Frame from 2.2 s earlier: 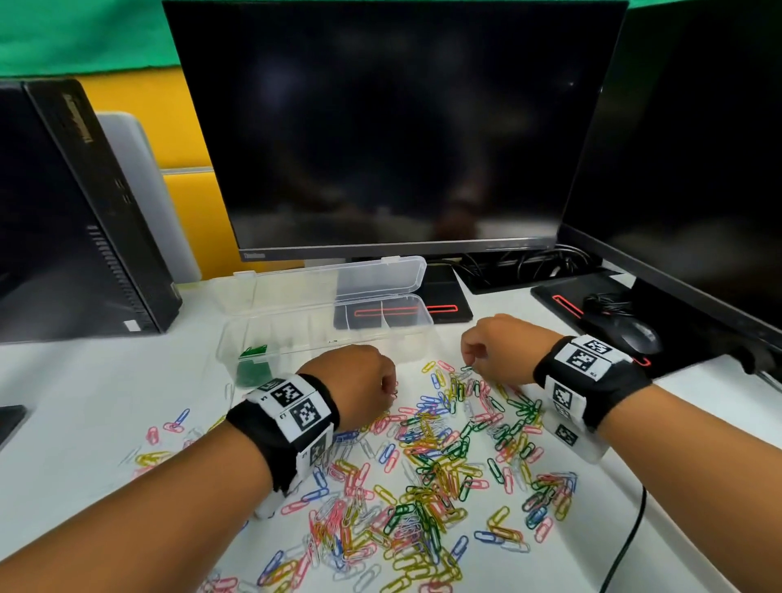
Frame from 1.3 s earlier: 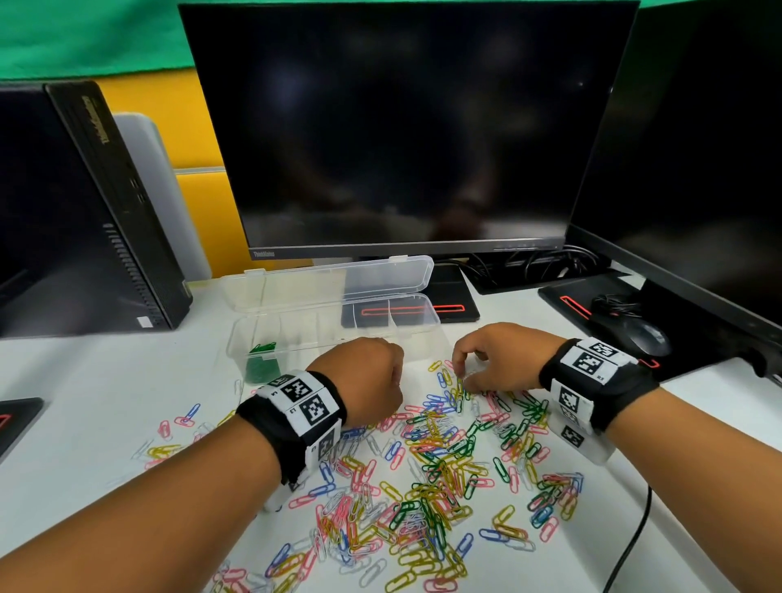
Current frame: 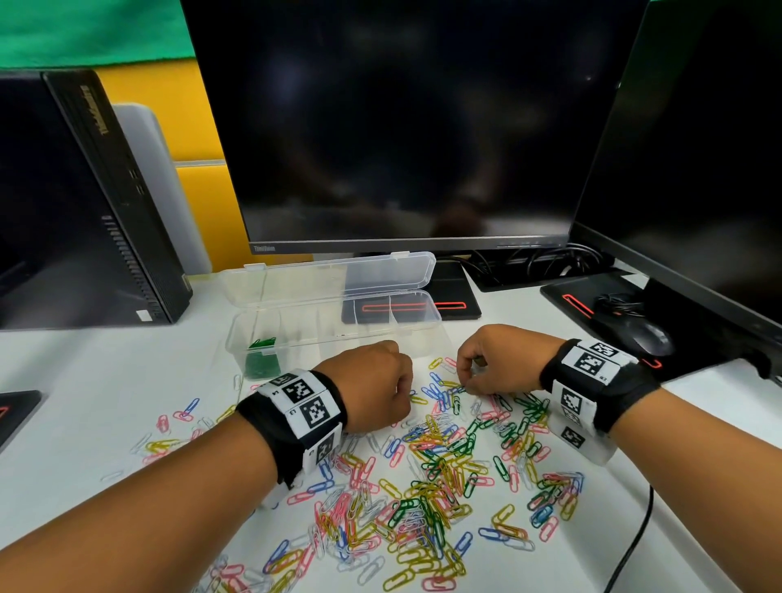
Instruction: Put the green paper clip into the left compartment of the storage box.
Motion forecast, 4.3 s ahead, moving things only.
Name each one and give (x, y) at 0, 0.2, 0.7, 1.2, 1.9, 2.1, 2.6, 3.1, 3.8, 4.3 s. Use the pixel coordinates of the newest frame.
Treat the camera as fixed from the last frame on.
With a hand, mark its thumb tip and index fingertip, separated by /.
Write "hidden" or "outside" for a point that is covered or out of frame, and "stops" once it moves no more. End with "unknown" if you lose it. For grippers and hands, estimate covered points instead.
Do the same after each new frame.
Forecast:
bunch of green paper clips: hidden (479, 357) (491, 333) (467, 379) (464, 391) (465, 390) hidden hidden hidden hidden
left hand: (407, 393)/(403, 395) (402, 394)/(403, 388) (410, 392)/(422, 405) (425, 431)/(414, 417) (410, 414)/(408, 407) (407, 407)/(406, 410) (399, 391)/(408, 386) (406, 408)/(392, 410) (432, 418)/(453, 424) (457, 436)/(449, 434)
right hand: (465, 385)/(466, 386) (469, 372)/(476, 375) (498, 343)/(481, 338) (458, 401)/(458, 396) (459, 400)/(451, 406) (451, 408)/(461, 403) (465, 405)/(470, 408) (488, 396)/(486, 395) (506, 380)/(495, 382) (476, 438)/(477, 440)

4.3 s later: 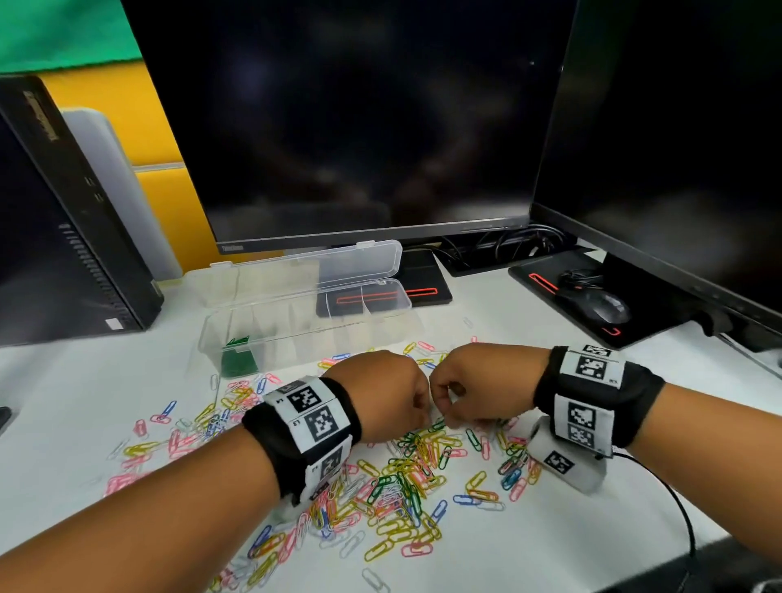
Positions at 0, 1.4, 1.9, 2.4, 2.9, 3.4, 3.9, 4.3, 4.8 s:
bunch of green paper clips: hidden (337, 319) (239, 316) hidden hidden hidden hidden hidden hidden
left hand: (430, 413)/(424, 412) (205, 294)/(220, 290) (194, 290)/(194, 290) (207, 298)/(226, 287) (271, 350)/(287, 340) (374, 404)/(378, 410) (384, 398)/(397, 394) (394, 408)/(407, 402) (390, 422)/(392, 424)
right hand: (448, 413)/(449, 415) (318, 306)/(306, 308) (213, 256)/(227, 297) (234, 274)/(223, 286) (462, 407)/(453, 409) (452, 404)/(454, 404) (445, 388)/(403, 389) (436, 389)/(447, 398) (428, 405)/(430, 403)

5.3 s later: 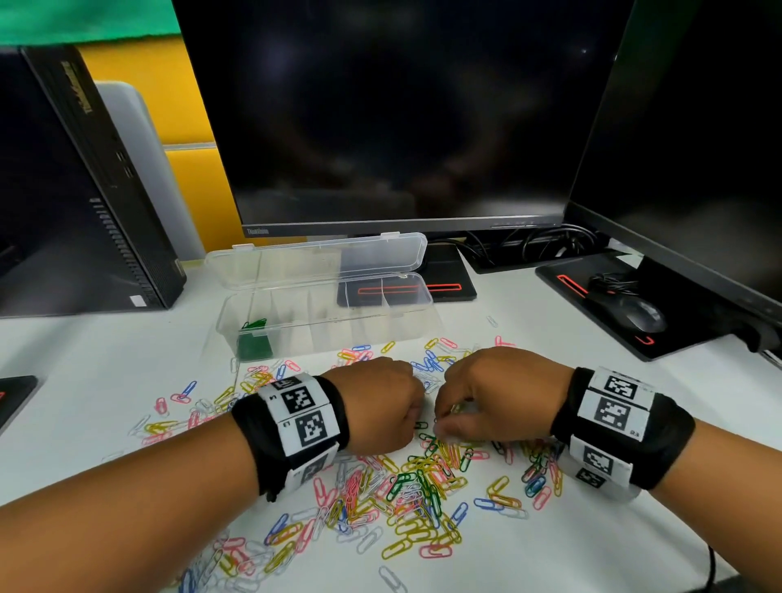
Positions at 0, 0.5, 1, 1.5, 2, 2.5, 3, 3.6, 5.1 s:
bunch of green paper clips: hidden (455, 421) (455, 414) (456, 407) (457, 401) hidden hidden (482, 411) hidden
left hand: (413, 413)/(406, 422) (428, 421)/(420, 413) (386, 367)/(400, 376) (403, 392)/(398, 394) (418, 381)/(431, 401) (442, 415)/(436, 414) (403, 358)/(374, 382) (400, 449)/(383, 456) (261, 328)/(257, 322)
right hand: (432, 428)/(434, 422) (438, 441)/(422, 437) (455, 394)/(441, 394) (444, 414)/(437, 404) (440, 417)/(449, 415) (464, 452)/(462, 440) (461, 418)/(455, 416) (468, 414)/(454, 408) (396, 355)/(374, 347)

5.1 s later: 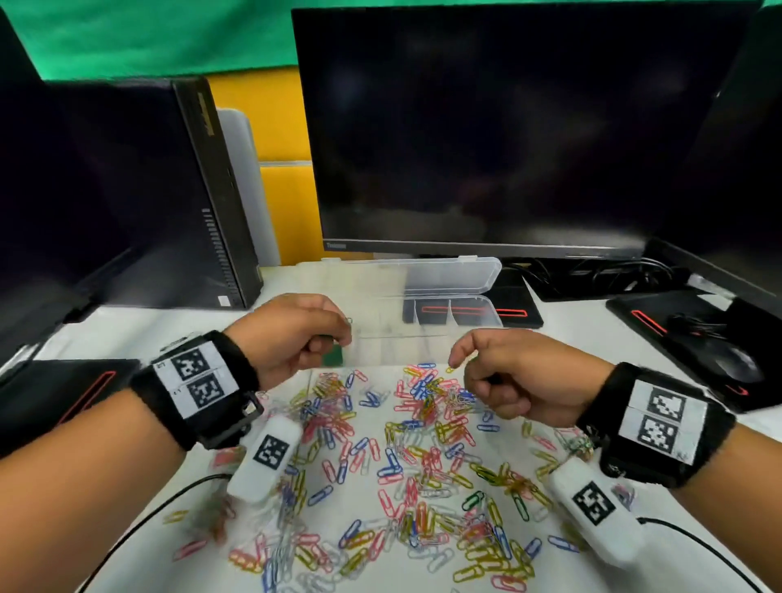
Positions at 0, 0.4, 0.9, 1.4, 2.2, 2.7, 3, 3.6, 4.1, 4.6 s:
left hand: (344, 337)/(342, 331) (315, 290)/(318, 285) (334, 303)/(349, 291) (473, 482)/(462, 478) (460, 468)/(460, 475) (475, 443)/(494, 451) (524, 491)/(524, 500) (520, 414)/(499, 435) (580, 486)/(614, 499) (605, 518)/(565, 495)
right hand: (471, 377)/(451, 367) (338, 276)/(336, 287) (369, 324)/(365, 326) (505, 483)/(496, 466) (495, 441)/(502, 442) (511, 445)/(514, 446) (590, 420)/(603, 429) (578, 427)/(588, 431) (641, 461)/(636, 458) (585, 485)/(604, 487)

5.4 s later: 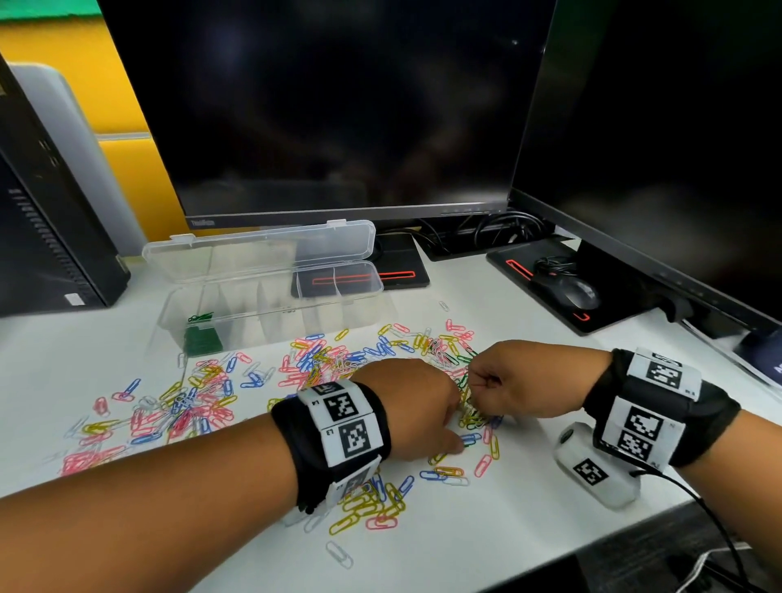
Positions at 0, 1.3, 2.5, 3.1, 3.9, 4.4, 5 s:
bunch of green paper clips: hidden hidden hidden hidden (478, 320) (230, 291) hidden
left hand: (468, 438)/(440, 421) (432, 382)/(409, 397) (421, 375)/(423, 380) (426, 352)/(435, 368) (343, 314)/(319, 323) (169, 263)/(176, 268) (161, 267)/(178, 261)
right hand: (477, 401)/(494, 401) (481, 388)/(485, 393) (465, 362)/(462, 367) (473, 342)/(484, 351) (457, 313)/(459, 319) (201, 242)/(203, 277) (165, 264)/(168, 270)

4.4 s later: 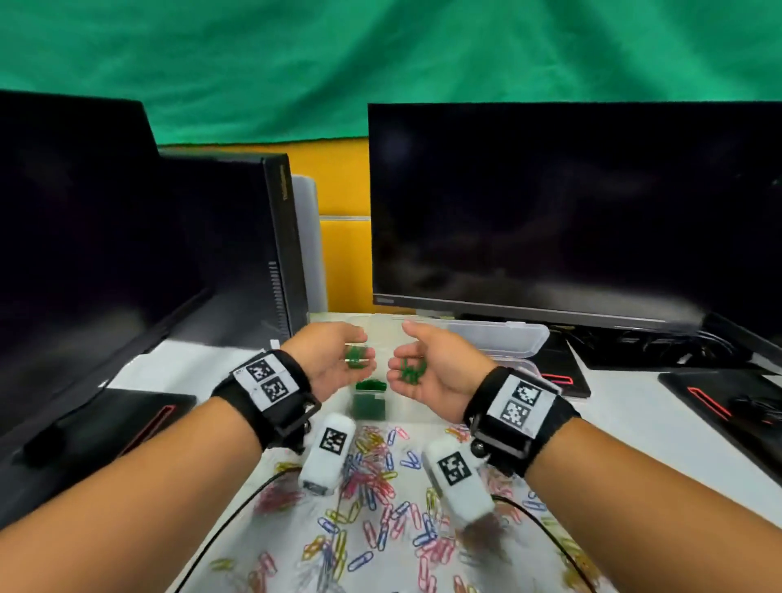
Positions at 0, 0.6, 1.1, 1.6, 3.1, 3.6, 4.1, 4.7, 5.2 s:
right hand: (398, 324)/(392, 354) (372, 340)/(372, 346) (686, 566)/(665, 574) (665, 578)/(680, 584) (673, 559)/(681, 565) (644, 551)/(621, 544) (646, 577)/(649, 572) outside/(665, 591) outside

